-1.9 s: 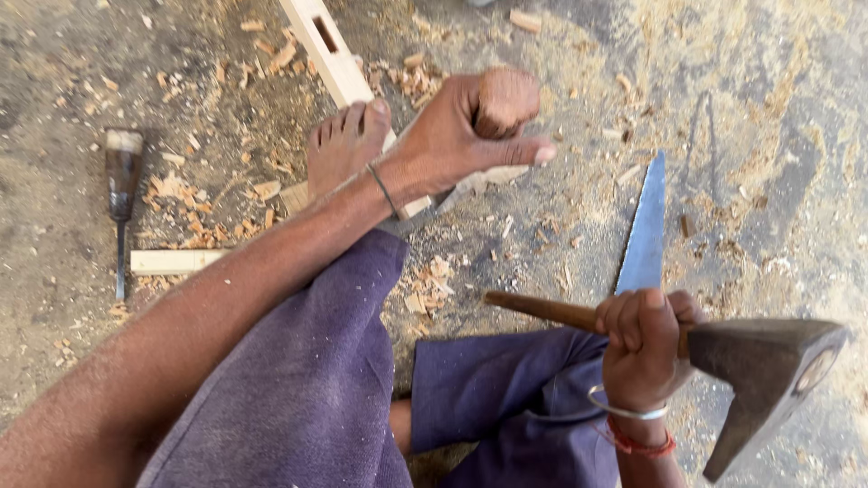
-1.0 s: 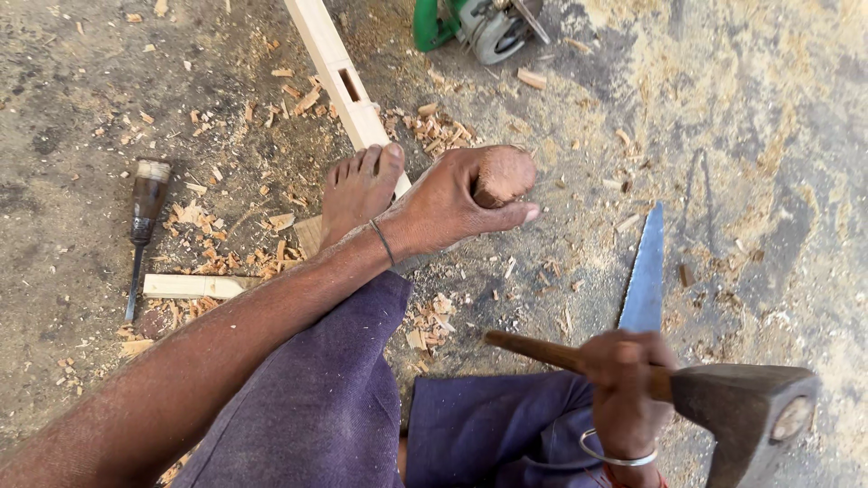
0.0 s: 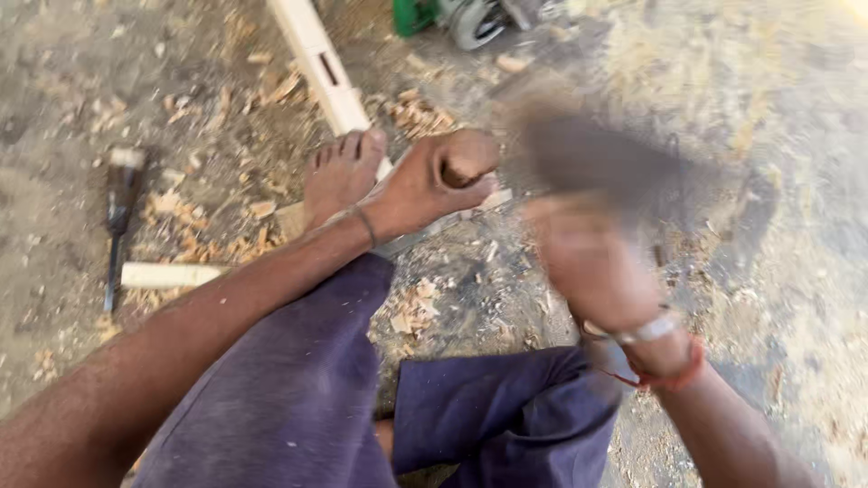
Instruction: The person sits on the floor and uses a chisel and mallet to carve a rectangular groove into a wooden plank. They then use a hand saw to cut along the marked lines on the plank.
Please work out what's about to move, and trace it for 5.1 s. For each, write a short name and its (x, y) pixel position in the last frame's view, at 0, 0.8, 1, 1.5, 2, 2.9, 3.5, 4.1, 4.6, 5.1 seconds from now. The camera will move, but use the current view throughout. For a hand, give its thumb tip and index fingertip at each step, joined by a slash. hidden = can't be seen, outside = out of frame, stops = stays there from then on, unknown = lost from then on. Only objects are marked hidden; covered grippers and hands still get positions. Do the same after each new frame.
wide chisel with a worn wooden handle: (467, 159) (454, 135) (457, 128) (459, 138) (477, 142) (441, 185) (459, 129) (452, 127) stops
adze hammer with a wooden handle: (576, 183) (606, 260) (609, 296) (623, 296) (620, 284) (505, 199) (614, 322) (622, 324) (626, 324) (632, 323)
left hand: (484, 191)/(482, 166) (486, 168)/(466, 147) (493, 155)/(470, 113) (491, 172)/(466, 131) (506, 179)/(485, 136) (474, 191)/(458, 160) (492, 158)/(467, 119) (486, 160)/(470, 141) stops
right hand: (603, 198)/(624, 188) (542, 251)/(547, 273) (555, 266)/(560, 292) (579, 264)/(579, 295) (583, 254)/(580, 274) (509, 220)/(516, 223) (569, 280)/(570, 310) (587, 282)/(583, 313) (589, 281)/(589, 313) (594, 280)/(595, 314)

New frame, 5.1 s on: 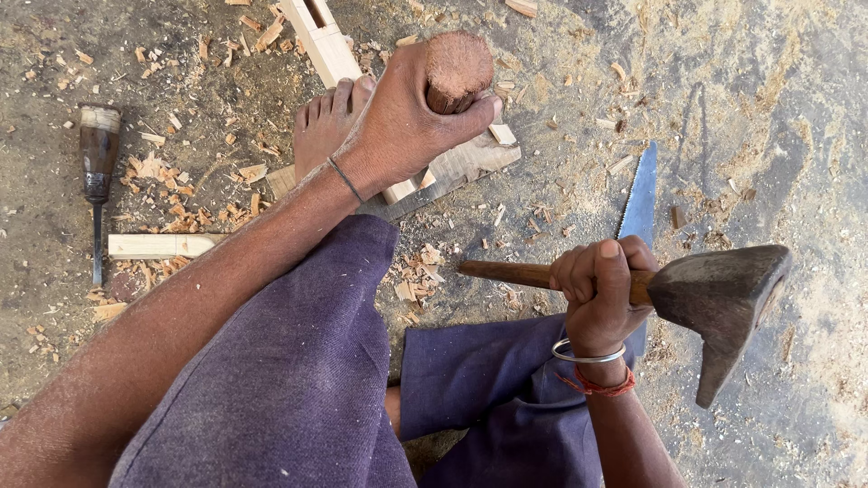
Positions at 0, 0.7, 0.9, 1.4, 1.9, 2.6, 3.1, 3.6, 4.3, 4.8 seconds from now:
wide chisel with a worn wooden handle: (457, 73) (458, 73) (465, 77) (458, 77) (458, 74) (478, 86) (481, 93) (475, 96) (439, 125) (436, 129)
adze hammer with a wooden handle: (651, 289) (655, 287) (658, 287) (664, 289) (666, 291) (663, 290) (677, 202) (760, 120) (533, 140) (588, 144)
left hand: (493, 110)/(476, 86) (494, 110)/(476, 86) (504, 120)/(481, 78) (498, 111)/(477, 92) (499, 112)/(477, 86) (513, 125)/(491, 86) (510, 134)/(488, 78) (502, 132)/(484, 84) (477, 152)/(465, 117) (461, 157)/(438, 119)
right hand: (611, 243)/(611, 280) (616, 243)/(613, 278) (618, 243)/(614, 279) (626, 244)/(622, 280) (627, 247)/(621, 280) (623, 245)/(618, 281) (635, 196)/(609, 224) (624, 108)/(638, 101) (519, 164)/(535, 178) (523, 162)/(536, 198)

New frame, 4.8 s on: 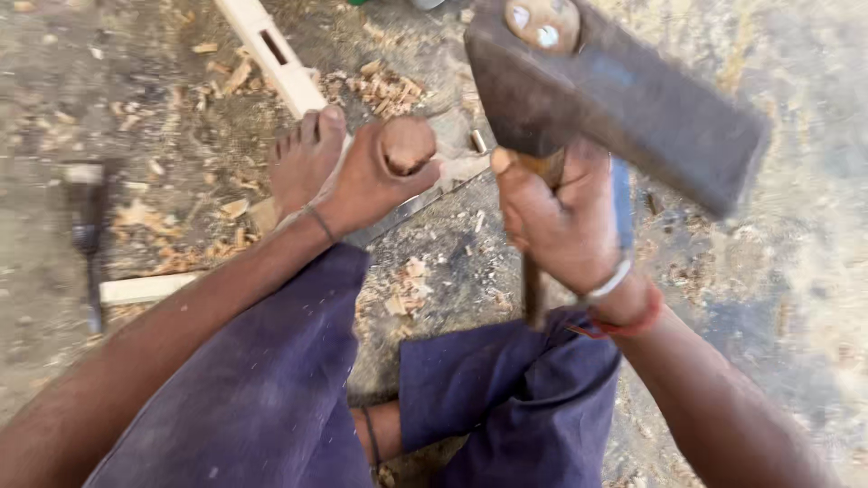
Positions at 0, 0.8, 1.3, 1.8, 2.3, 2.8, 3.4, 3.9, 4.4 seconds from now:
wide chisel with a worn wooden handle: (407, 146) (377, 45) (28, 114) (366, 175) (287, 139) (300, 152) (371, 139) (391, 138) (391, 150)
adze hammer with a wooden handle: (542, 146) (573, 302) (575, 281) (572, 277) (609, 321) (612, 301) (590, 290) (476, 149) (475, 162)
left hand: (434, 170)/(408, 136) (435, 76)/outside (464, 233)/(479, 151) (427, 136)/(397, 100) (365, 147)/(336, 131) (372, 160)/(349, 155) (425, 151)/(399, 143) (438, 154)/(421, 129) (436, 177)/(427, 155)
right hand: (484, 170)/(502, 202) (522, 271)/(522, 289) (530, 256)/(535, 276) (529, 249)/(537, 265) (567, 281)/(570, 307) (574, 264)/(577, 291) (528, 258)/(534, 277) (477, 186)/(498, 206) (480, 189)/(498, 207)

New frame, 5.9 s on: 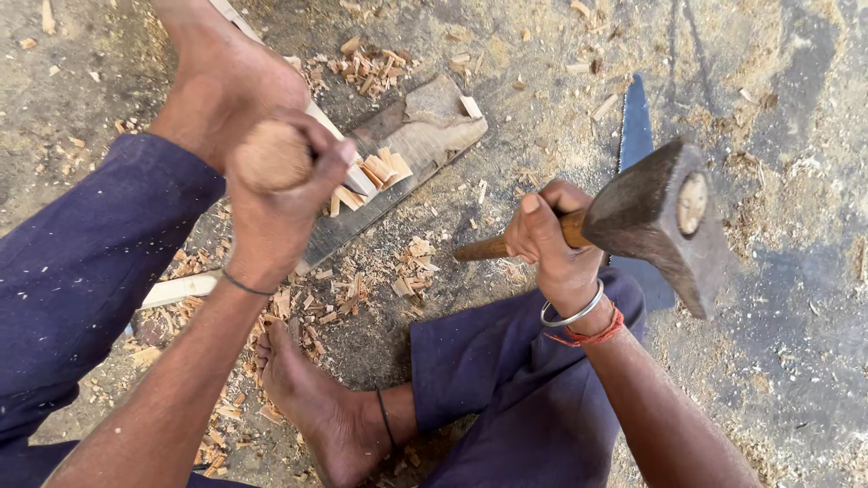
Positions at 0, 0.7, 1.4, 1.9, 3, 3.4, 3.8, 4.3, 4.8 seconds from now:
wide chisel with a worn wooden handle: (275, 157) (359, 132) (366, 146) (271, 158) (252, 165) (262, 159) (297, 145) (347, 127) (375, 120)
adze hammer with a wooden handle: (591, 225) (488, 71) (452, 159) (570, 240) (613, 244) (599, 245) (558, 222) (444, 99) (481, 78)
left hand: (349, 148)/(330, 146) (404, 141)/(384, 121) (420, 144)/(391, 92) (345, 151)/(325, 151) (318, 158)/(287, 160) (337, 153)/(317, 150) (367, 139)/(347, 141) (399, 134)/(379, 123) (416, 133)/(392, 102)
right hand: (532, 198)/(540, 231) (466, 134)/(477, 158) (451, 169)/(479, 167) (510, 218)/(524, 241) (562, 210)/(565, 247) (546, 213)/(554, 246) (501, 195)/(513, 226) (425, 142)/(458, 161) (446, 146)/(471, 166)

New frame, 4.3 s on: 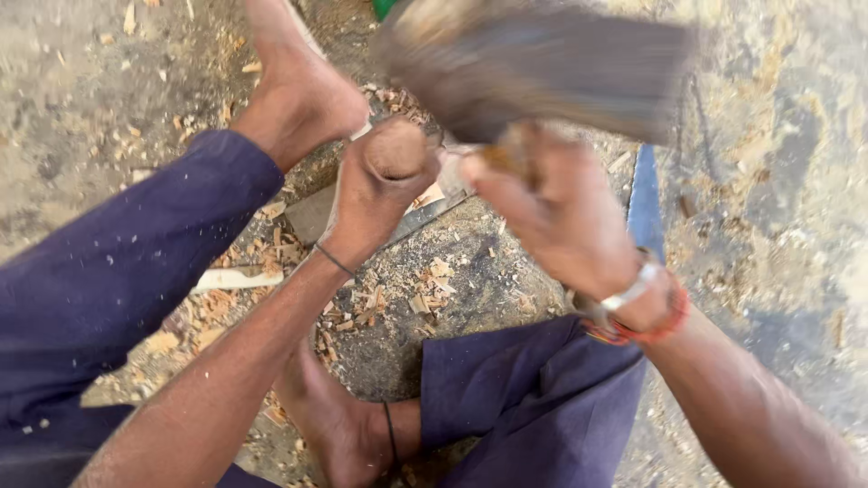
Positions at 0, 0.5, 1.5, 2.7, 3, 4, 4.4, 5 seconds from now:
wide chisel with a worn wooden handle: (396, 149) (419, 146) (325, 163) (380, 149) (391, 147) (356, 187) (339, 165) (346, 178)
adze hammer with a wooden handle: (499, 136) (538, 122) (569, 245) (430, 172) (518, 153) (472, 183) (512, 199) (434, 189)
left hand: (442, 161)/(425, 150) (455, 163)/(436, 133) (389, 169)/(371, 159) (399, 177)/(395, 171) (431, 170)/(418, 152) (405, 182)/(400, 166) (399, 176)/(377, 170) (381, 189)/(372, 156)
right hand: (478, 170)/(502, 191) (500, 175)/(515, 196) (523, 243)/(529, 265) (418, 218)/(416, 194) (444, 181)/(474, 177) (464, 217)/(487, 221) (487, 226)/(512, 235) (433, 248)/(437, 218)

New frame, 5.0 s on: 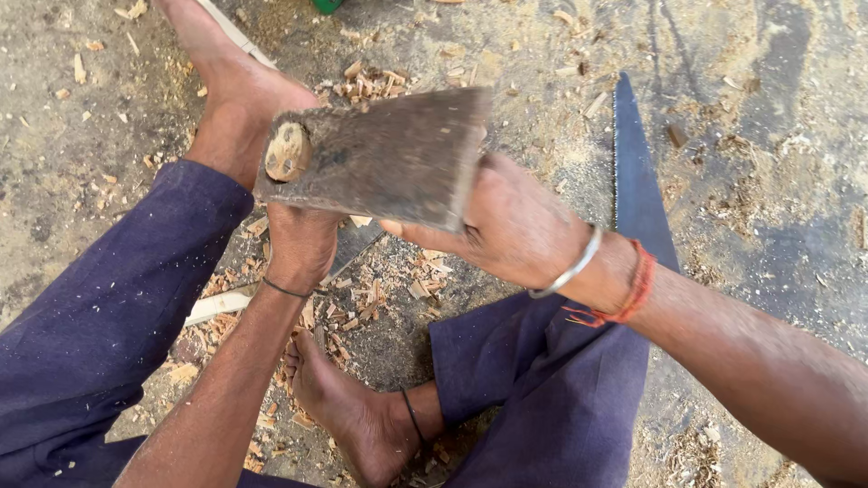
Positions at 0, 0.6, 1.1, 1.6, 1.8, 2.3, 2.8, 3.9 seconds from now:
wide chisel with a worn wooden handle: (315, 182) (326, 192) (344, 168) (350, 143) (354, 167) (368, 156) (349, 155) (257, 152)
adze hammer with a wooden handle: (393, 176) (392, 162) (411, 158) (445, 130) (419, 162) (450, 162) (416, 134) (555, 304)
left hand: (354, 185)/(338, 155) (381, 178)/(355, 151) (401, 160)/(400, 151) (405, 150)/(389, 140) (407, 160)/(392, 145) (416, 153)/(409, 148) (403, 157)/(390, 149) (258, 126)/(236, 117)
right hand: (403, 236)/(405, 204) (388, 209)/(414, 183) (407, 192)/(419, 166) (419, 168)/(419, 130) (412, 184)/(436, 173) (420, 188)/(425, 151) (393, 173)/(421, 157) (516, 239)/(519, 254)

